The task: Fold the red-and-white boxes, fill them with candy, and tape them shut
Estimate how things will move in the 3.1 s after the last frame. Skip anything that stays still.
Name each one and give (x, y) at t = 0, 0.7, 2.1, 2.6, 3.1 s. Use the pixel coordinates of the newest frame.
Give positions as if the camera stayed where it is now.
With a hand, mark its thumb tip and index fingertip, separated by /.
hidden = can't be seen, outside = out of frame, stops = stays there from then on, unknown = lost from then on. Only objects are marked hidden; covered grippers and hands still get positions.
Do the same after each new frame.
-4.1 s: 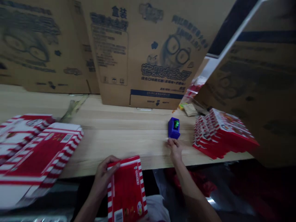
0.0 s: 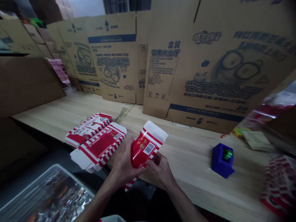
red-and-white striped candy box: (142, 150) (152, 178) (151, 197) stops
left hand: (143, 166)/(132, 137) (144, 158)/(145, 151) (146, 164)/(145, 166) (148, 156)/(142, 167) (148, 164)/(148, 164)
right hand: (145, 161)/(145, 150) (162, 169)/(159, 167) (164, 167)/(162, 169) (158, 162)/(157, 162) (158, 165)/(161, 170)

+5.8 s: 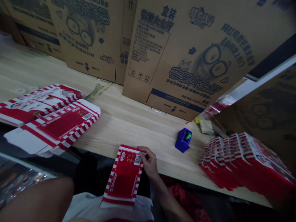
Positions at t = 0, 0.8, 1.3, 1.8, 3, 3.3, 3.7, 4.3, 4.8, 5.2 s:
red-and-white striped candy box: (124, 175) (125, 175) (126, 175) (128, 169) (124, 162) (115, 161) (114, 169) (114, 174) (119, 165) (128, 150)
blue tape dispenser: (184, 139) (184, 139) (184, 139) (184, 139) (175, 131) stops
right hand: (141, 152)/(138, 150) (141, 152)/(138, 150) (150, 151)/(150, 143) (185, 140)/(184, 143) unknown

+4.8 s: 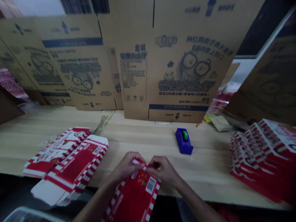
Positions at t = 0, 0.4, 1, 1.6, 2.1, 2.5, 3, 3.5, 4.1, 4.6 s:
red-and-white striped candy box: (134, 197) (139, 177) (140, 180) (136, 171) stops
red-and-white striped candy box: (74, 168) (74, 168) (74, 168) (79, 164) (78, 166) (90, 168) (115, 172) (141, 197) (143, 199) (147, 212)
left hand: (145, 165)/(146, 165) (142, 161)/(142, 160) (120, 167)/(121, 165) (93, 164)/(81, 146) (92, 165)/(81, 146) unknown
right hand: (147, 170)/(151, 171) (153, 179)/(152, 169) (159, 171)/(157, 168) (165, 165)/(166, 160) (164, 166)/(165, 161) (165, 167)/(165, 162) (122, 186)/(124, 164) (152, 182)/(150, 178) (155, 184)/(152, 179) (159, 175)/(157, 164)

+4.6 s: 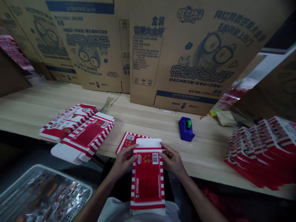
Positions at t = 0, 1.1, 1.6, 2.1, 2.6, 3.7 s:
red-and-white striped candy box: (148, 176) (151, 189) (152, 194) (153, 196) (152, 195) (153, 186)
left hand: (138, 154)/(139, 144) (142, 159)/(143, 158) (144, 164)/(144, 161) (145, 161)/(146, 162) (145, 164)/(145, 168) (146, 160)/(147, 157)
right hand: (161, 152)/(160, 143) (165, 162)/(166, 160) (165, 166)/(166, 166) (165, 165)/(166, 164) (165, 169)/(164, 169) unknown

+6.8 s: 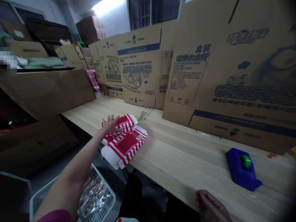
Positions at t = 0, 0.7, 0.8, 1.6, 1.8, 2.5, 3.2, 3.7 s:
red-and-white striped candy box: (126, 144) (127, 143) (129, 144) (177, 188) (180, 190) (184, 214) outside outside
left hand: (124, 130)/(119, 117) (136, 151)/(129, 134) (134, 154)/(130, 134) (169, 180)/(165, 172) (171, 176)/(170, 173) (172, 170)/(169, 157) (174, 175)/(171, 171) (174, 181)/(170, 181)
right hand: (202, 195)/(200, 193) (188, 192)/(187, 195) (187, 191)/(185, 195) (190, 184)/(187, 181) (192, 182)/(190, 179) (198, 204)/(190, 192) (200, 189)/(199, 178) (198, 192)/(197, 193)

